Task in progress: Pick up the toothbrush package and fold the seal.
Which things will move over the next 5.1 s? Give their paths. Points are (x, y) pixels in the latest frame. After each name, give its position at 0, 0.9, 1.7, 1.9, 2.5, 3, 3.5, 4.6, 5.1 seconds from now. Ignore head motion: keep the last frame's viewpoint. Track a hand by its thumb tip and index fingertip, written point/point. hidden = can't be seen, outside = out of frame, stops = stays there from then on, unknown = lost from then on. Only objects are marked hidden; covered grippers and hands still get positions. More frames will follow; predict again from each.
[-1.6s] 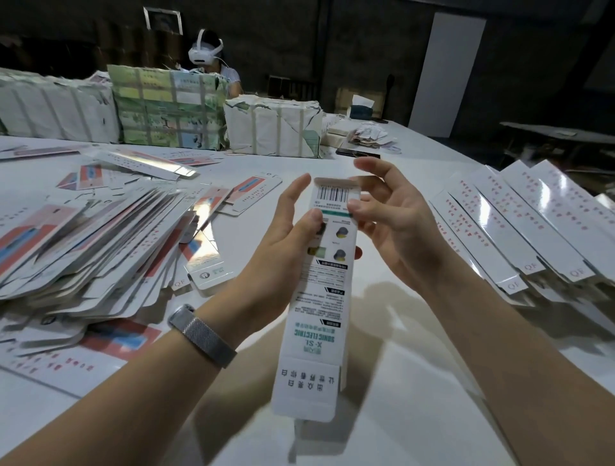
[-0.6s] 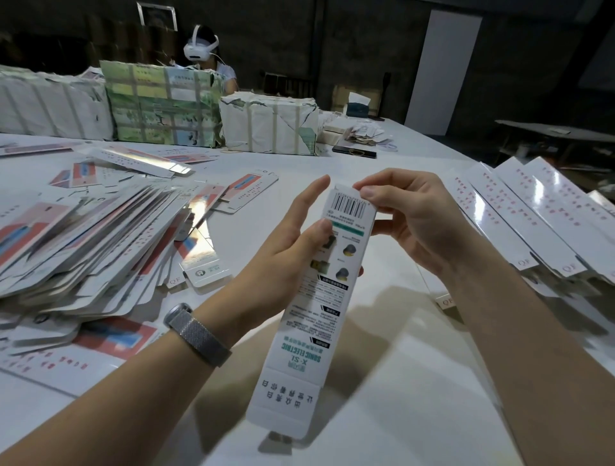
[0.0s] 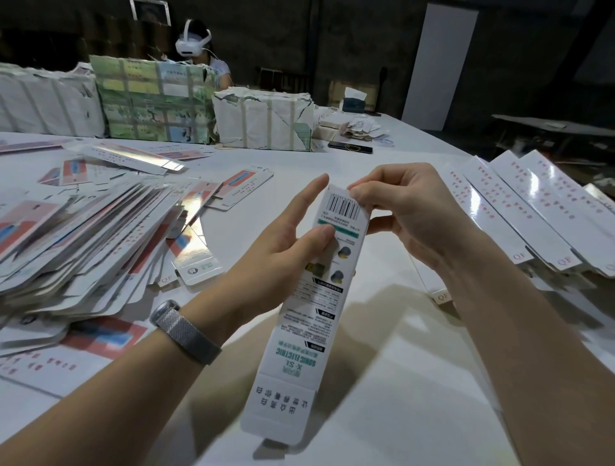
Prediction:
white and red toothbrush package: (312, 307) (329, 271) outside outside (568, 181) stops
white and red toothbrush package: hidden hidden hidden hidden hidden (137, 216) (286, 248) (300, 288) (311, 282)
left hand: (331, 228)/(331, 170) (303, 196)/(297, 172) (330, 209)/(331, 191) (302, 200)/(324, 199) (205, 213)/(197, 186) (158, 217)/(159, 194) (274, 211)/(297, 183) (306, 209)/(343, 233) (296, 204)/(292, 167)
right hand: (350, 192)/(358, 206) (355, 146)/(321, 155) (586, 183)/(564, 169) (571, 170)/(572, 153) (241, 201)/(229, 207) (208, 214)/(188, 217) (300, 181)/(313, 139) (328, 181)/(340, 207) (309, 193)/(316, 163)

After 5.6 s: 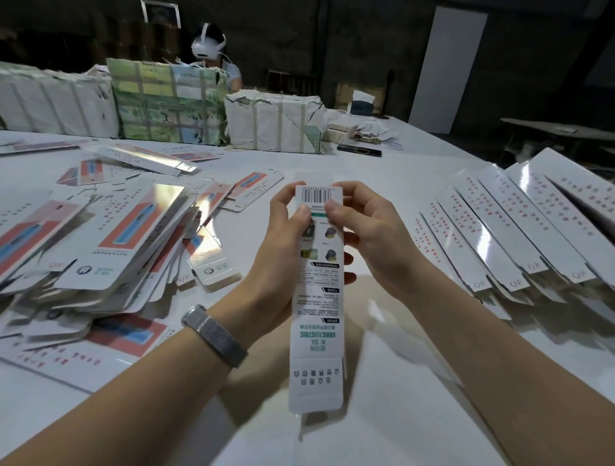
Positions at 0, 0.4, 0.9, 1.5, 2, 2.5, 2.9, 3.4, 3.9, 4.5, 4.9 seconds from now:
white and red toothbrush package: (318, 293) (317, 301) (321, 314) (319, 317) (316, 323) (334, 320) (326, 326) (327, 305) (361, 275) (427, 275) (421, 313)
white and red toothbrush package: (123, 233) (123, 233) (123, 233) (123, 233) (123, 233) (123, 233) (123, 233) (123, 233) (123, 233) (123, 233) (149, 227)
left hand: (310, 208)/(317, 187) (317, 208)/(306, 173) (332, 218)/(331, 181) (338, 226)/(344, 186) (338, 233)/(352, 189) (335, 225)/(340, 197) (343, 236)/(352, 187) (321, 211)/(328, 185) (304, 211)/(300, 181) (266, 207)/(277, 195) (201, 242)/(175, 198)
right hand: (325, 203)/(319, 199) (337, 209)/(343, 180) (344, 200)/(343, 206) (354, 196)/(354, 211) (363, 202)/(363, 213) (355, 198)/(354, 213) (360, 208)/(371, 218) (355, 180)/(324, 195) (315, 210)/(328, 159) (387, 243)/(393, 230) (288, 252)/(282, 241)

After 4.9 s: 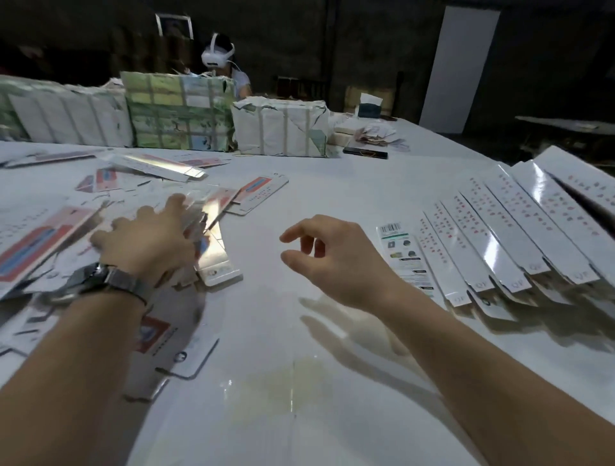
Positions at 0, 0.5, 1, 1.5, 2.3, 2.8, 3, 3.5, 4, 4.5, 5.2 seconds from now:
white and red toothbrush package: (154, 231) (243, 147) (303, 258) (331, 276) (315, 287) (317, 286) (322, 291) (312, 282) (307, 284) (314, 300) (315, 305)
left hand: (203, 244)/(179, 202) (236, 167)/(250, 132) (310, 236)/(324, 183) (331, 238)/(328, 187) (305, 203)/(348, 222) (312, 206)/(356, 235) (323, 208)/(366, 243) (316, 211)/(340, 226) (309, 199)/(295, 173) (314, 207)/(318, 197) (326, 213)/(314, 197)
right hand: (284, 253)/(279, 242) (296, 222)/(294, 203) (331, 202)/(331, 158) (336, 190)/(337, 164) (336, 187)/(347, 210) (333, 186)/(339, 212) (343, 188)/(349, 210) (333, 187)/(320, 181) (320, 191)/(323, 169) (327, 201)/(327, 203) (340, 190)/(330, 184)

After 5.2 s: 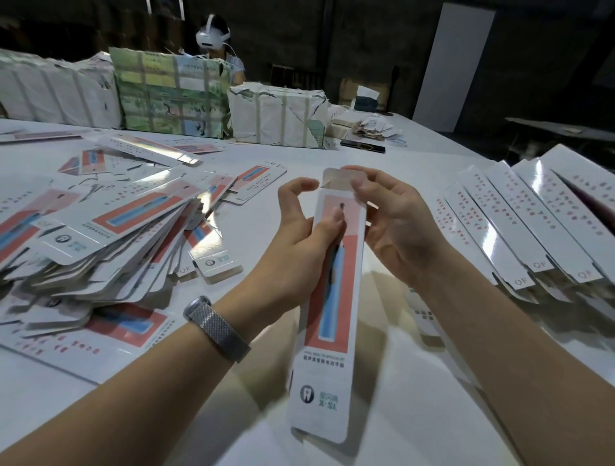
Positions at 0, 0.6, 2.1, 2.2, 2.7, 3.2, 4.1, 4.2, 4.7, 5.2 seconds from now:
white and red toothbrush package: (330, 300) (324, 303) (329, 311) (329, 311) (331, 289) (409, 224) (464, 245) stops
white and red toothbrush package: (120, 215) (120, 215) (120, 215) (120, 215) (120, 215) (120, 215) (151, 211) (171, 205) (318, 243) (339, 266)
left hand: (336, 204)/(323, 187) (341, 204)/(334, 191) (341, 209)/(339, 189) (343, 209)/(342, 194) (325, 191)/(319, 179) (319, 181)/(313, 152) (188, 217)/(195, 191) (201, 208)/(219, 188) (313, 229)/(337, 179) (339, 217)/(317, 184)
right hand: (350, 180)/(340, 174) (356, 200)/(337, 194) (356, 185)/(339, 195) (359, 186)/(343, 196) (389, 146)/(325, 172) (375, 193)/(382, 163) (312, 212)/(307, 213) (318, 206)/(309, 208) (339, 196)/(346, 147) (351, 171)/(340, 154)

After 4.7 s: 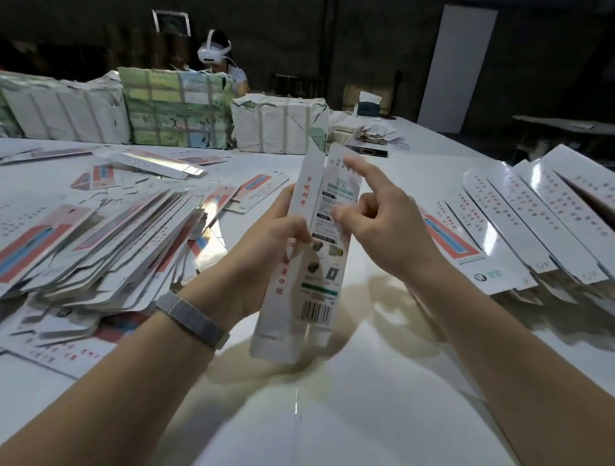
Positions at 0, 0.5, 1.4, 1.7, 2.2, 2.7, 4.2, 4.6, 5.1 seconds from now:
white and red toothbrush package: (309, 250) (330, 272) (320, 298) (320, 295) (327, 289) (323, 298) (316, 320) (312, 310) (325, 279)
left hand: (309, 236)/(331, 187) (334, 223)/(314, 192) (321, 204)/(363, 243) (336, 202)/(354, 230) (331, 200)/(333, 209) (318, 203)/(320, 193) (346, 229)/(343, 197) (325, 211)/(326, 196) (311, 195)/(299, 182)
right hand: (335, 203)/(340, 155) (344, 178)/(335, 162) (334, 191)/(343, 217) (348, 177)/(352, 201) (343, 187)/(332, 172) (337, 194)/(320, 198) (344, 208)/(339, 209) (346, 188)/(321, 196) (314, 205)/(317, 175)

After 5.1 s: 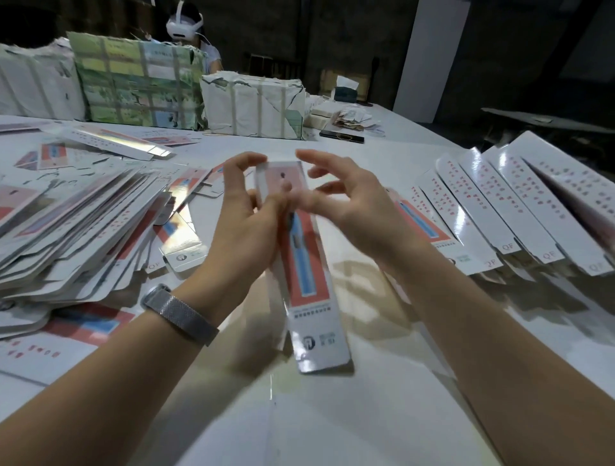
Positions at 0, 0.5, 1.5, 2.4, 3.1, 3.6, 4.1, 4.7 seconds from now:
white and red toothbrush package: (301, 261) (425, 225) (421, 225) (421, 225) (421, 225) (421, 225) (421, 225) hidden
white and red toothbrush package: hidden hidden (112, 220) (291, 205) (315, 255) (304, 268) (300, 281) (295, 282)
left hand: (286, 176)/(273, 162) (296, 188)/(309, 167) (163, 211)/(137, 186) (273, 184)/(270, 137) (309, 211)/(280, 155) (290, 178)/(333, 206) (284, 177)/(341, 209) (313, 194)/(336, 240)
right hand: (289, 186)/(292, 155) (394, 190)/(402, 177) (256, 199)/(247, 229) (303, 171)/(306, 146) (324, 172)/(323, 141) (303, 178)/(301, 167) (296, 182)/(297, 180) (322, 171)/(322, 193)

